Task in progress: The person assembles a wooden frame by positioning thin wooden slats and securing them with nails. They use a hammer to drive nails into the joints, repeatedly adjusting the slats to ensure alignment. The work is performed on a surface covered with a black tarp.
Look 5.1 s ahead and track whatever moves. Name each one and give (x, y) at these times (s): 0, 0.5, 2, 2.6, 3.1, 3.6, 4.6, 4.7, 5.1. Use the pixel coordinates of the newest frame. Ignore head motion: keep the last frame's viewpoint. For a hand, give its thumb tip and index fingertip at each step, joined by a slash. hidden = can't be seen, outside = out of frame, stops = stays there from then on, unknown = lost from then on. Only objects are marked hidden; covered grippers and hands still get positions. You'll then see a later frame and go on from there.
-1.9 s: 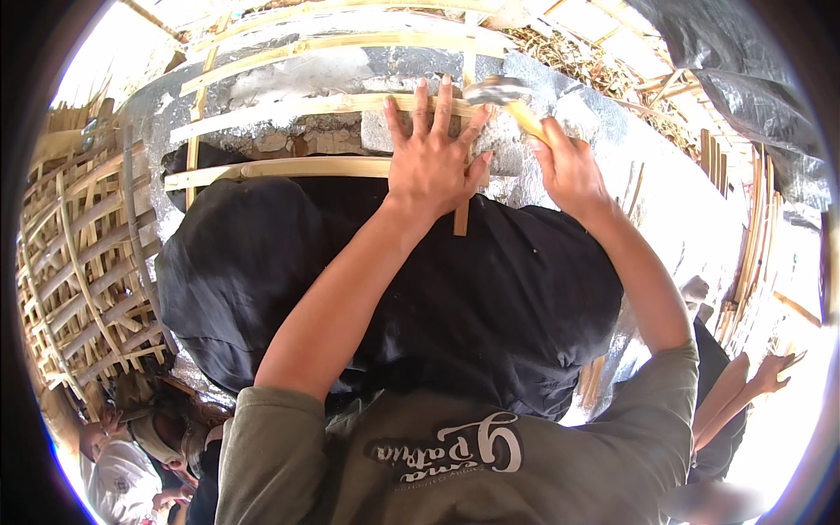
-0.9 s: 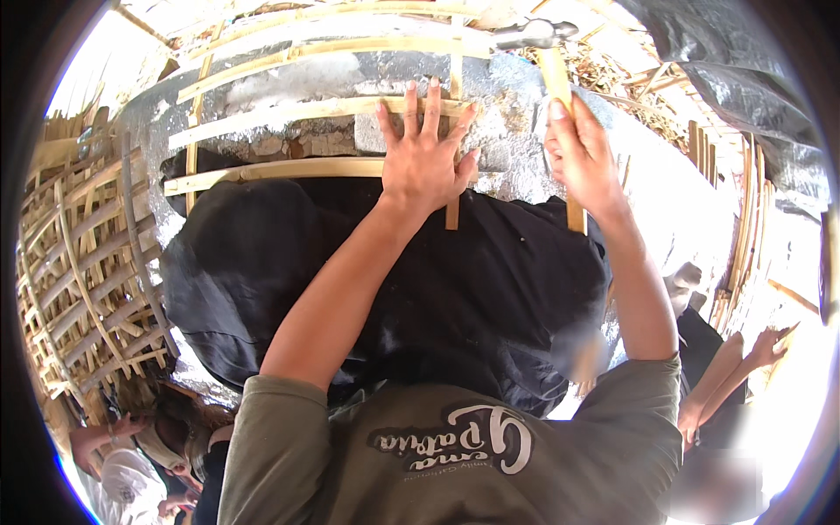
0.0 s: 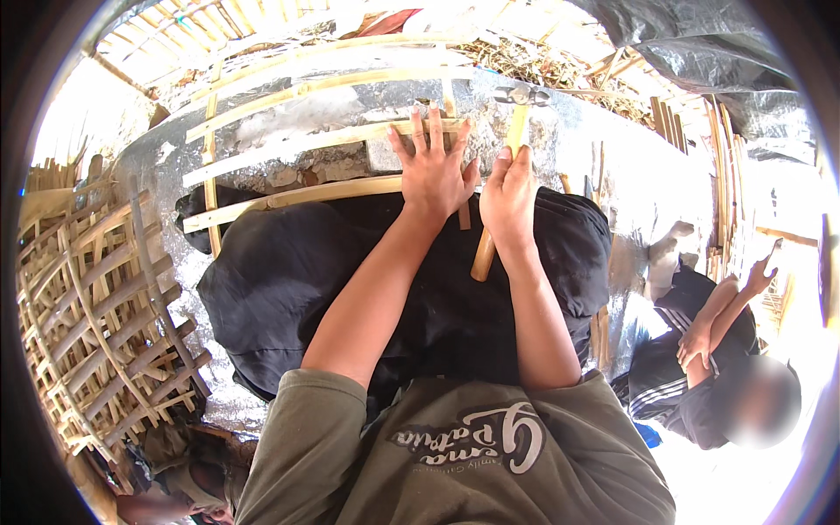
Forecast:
hammer with wooden handle: (512, 151) (507, 154) (490, 148) (476, 154) (486, 152) (486, 151) (472, 152) (485, 149) (474, 152)
right hand: (493, 152)/(496, 158) (496, 157)/(504, 159) (474, 168)/(486, 160) (471, 167)/(484, 169) (478, 171)/(491, 166) (477, 173)/(488, 166) (474, 172)/(487, 165) stops

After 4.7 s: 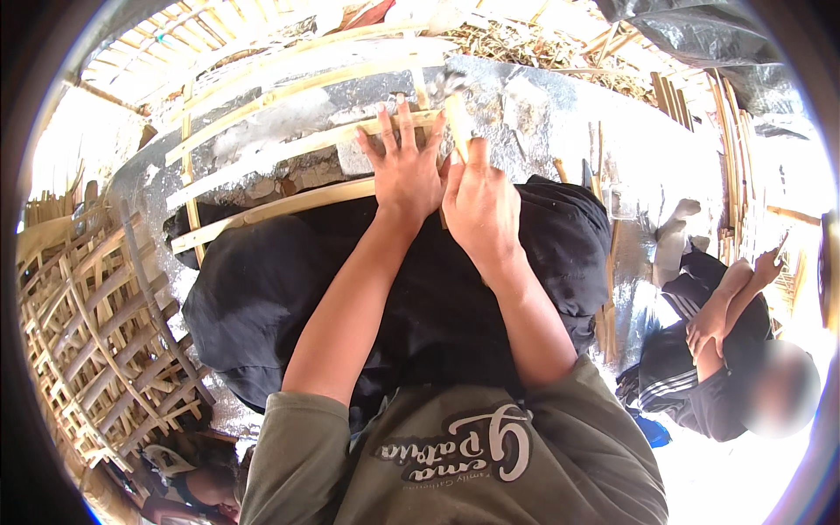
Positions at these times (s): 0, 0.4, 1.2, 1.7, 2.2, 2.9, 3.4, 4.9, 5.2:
hammer with wooden handle: (461, 142) (450, 146) (454, 143) (481, 146) (484, 144) stops
bamboo slat frame: (297, 136) (297, 139) (296, 140) (301, 135) (304, 131) (306, 129) (305, 131) (304, 130) (308, 123)
left hand: (444, 157)/(436, 120) (442, 157)/(433, 123) (440, 156)/(434, 122) (448, 156)/(444, 115) (441, 154)/(437, 114) (440, 153)/(415, 106) (410, 141)/(394, 101) (376, 120)/(355, 92) (334, 103)/(329, 86)
right hand: (452, 166)/(467, 156) (446, 167)/(462, 161) (449, 167)/(459, 157) (471, 137)/(470, 154) (462, 135)/(471, 150) stops

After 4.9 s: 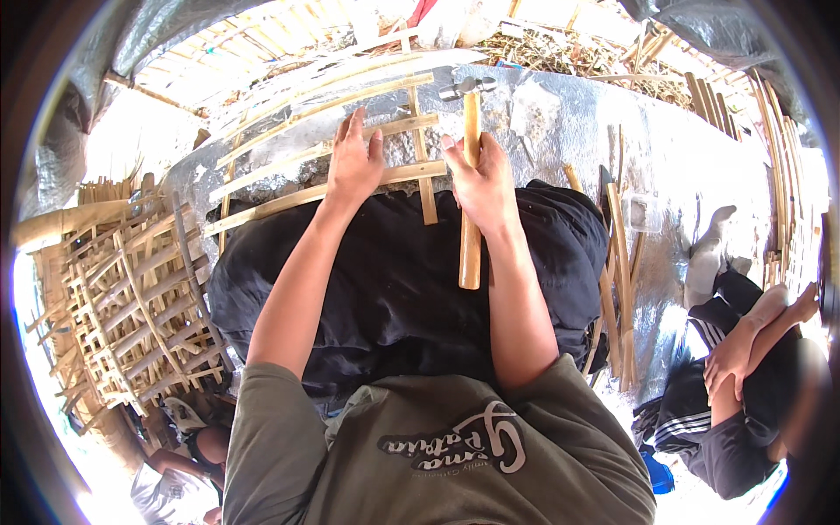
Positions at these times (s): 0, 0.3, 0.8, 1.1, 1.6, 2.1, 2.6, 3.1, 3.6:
hammer with wooden handle: (471, 150) (472, 150) (473, 149) (470, 151) (471, 149) (482, 145) (493, 144) stops
bamboo slat frame: (315, 142) (317, 136) (319, 137) (320, 137) (313, 127) (298, 115) (200, 101) (210, 98) (233, 124)
left hand: (377, 131)/(360, 107) (338, 118)/(335, 103) (313, 131)/(302, 148) (322, 135)/(315, 149) (316, 136)/(307, 145) (296, 127)/(283, 134) (182, 124)/(194, 150) (175, 145)/(184, 155) (191, 145)/(183, 166)
right hand: (443, 143)/(458, 157) (443, 141)/(459, 156) (444, 140)/(460, 155) (442, 141)/(458, 156) (443, 140)/(459, 154) (455, 131)/(467, 145) (469, 127)/(475, 145) stops

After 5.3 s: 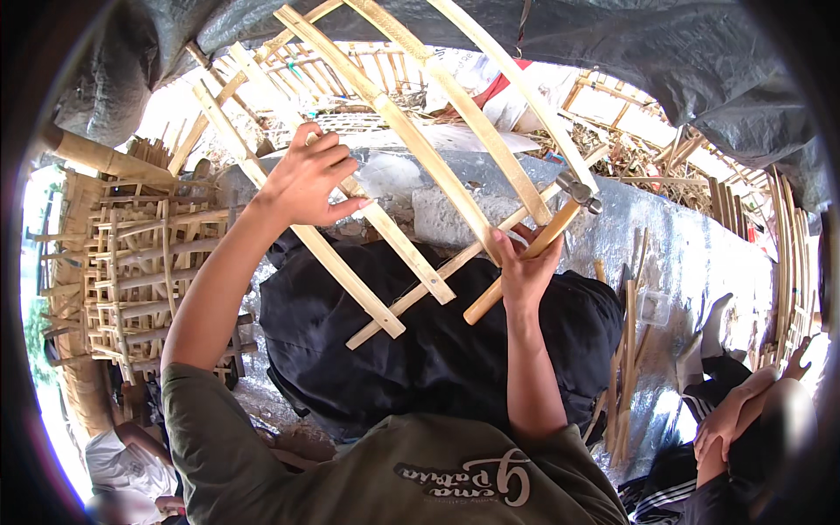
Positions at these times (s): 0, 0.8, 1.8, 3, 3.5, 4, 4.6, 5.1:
hammer with wooden handle: (543, 240) (550, 233) (535, 226) (517, 231) stops
bamboo slat frame: (400, 138) (454, 146) (457, 142) (447, 154) stops
left hand: (361, 200)/(343, 174) (404, 163)/(392, 144) (408, 151)/(401, 131) (410, 170)/(401, 162) (474, 186)/(468, 158) (468, 230)/(471, 192) (484, 235)/(472, 191) (471, 222)/(473, 190)
right hand: (496, 229)/(536, 223) (510, 219)/(540, 223) (495, 225)/(524, 228) (477, 237)/(509, 235) (478, 235)/(510, 232) (474, 232)/(510, 229) (481, 235)/(518, 230) (475, 233)/(518, 229)

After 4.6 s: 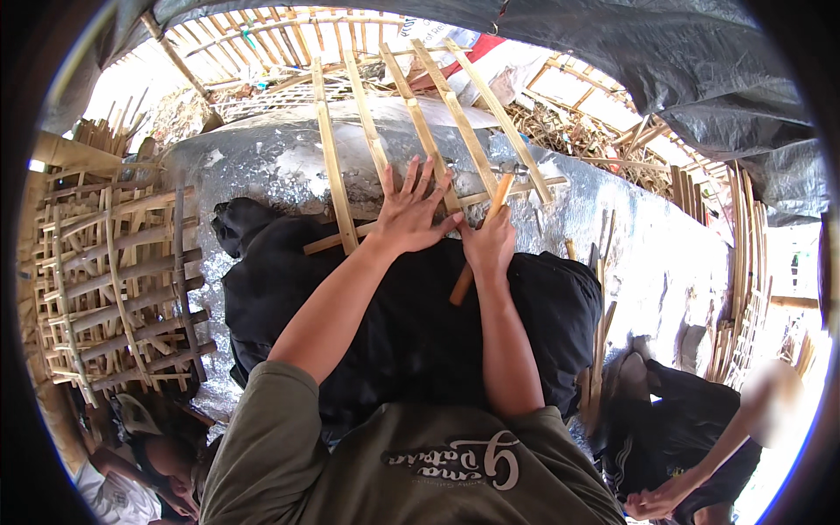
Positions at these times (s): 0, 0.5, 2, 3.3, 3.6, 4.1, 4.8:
hammer with wooden handle: (492, 214) (492, 213) (489, 215) (517, 220) (515, 218) (504, 218) (501, 221)
bamboo slat frame: (419, 125) (420, 131) stops
left hand: (460, 218)/(446, 171) (445, 205)/(447, 170) (452, 204)/(435, 155) stops
right hand: (455, 217)/(493, 213) (449, 216)/(492, 212) (442, 215)/(488, 216) (492, 199)/(509, 218) (492, 199)/(505, 215) (459, 212)/(496, 219) (454, 219)/(496, 224)

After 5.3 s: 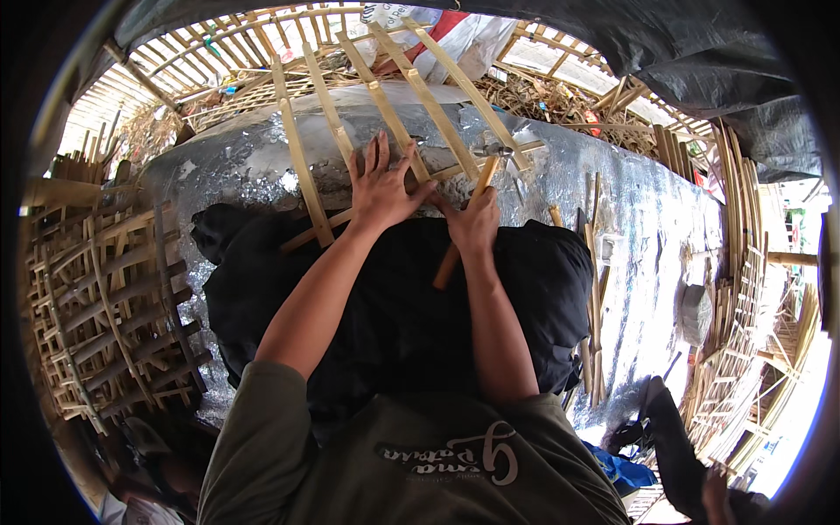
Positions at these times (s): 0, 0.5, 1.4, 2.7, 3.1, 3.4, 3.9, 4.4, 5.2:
hammer with wooden handle: (478, 194) (475, 197) (629, 183) (575, 299) stops
right hand: (429, 195)/(476, 195) (433, 195)/(476, 194) (615, 176)/(610, 185) (611, 280)/(597, 263) (534, 295)/(576, 262) (520, 299)/(574, 264) (553, 303)/(538, 290) (553, 293)/(552, 285) (601, 255)/(601, 248)

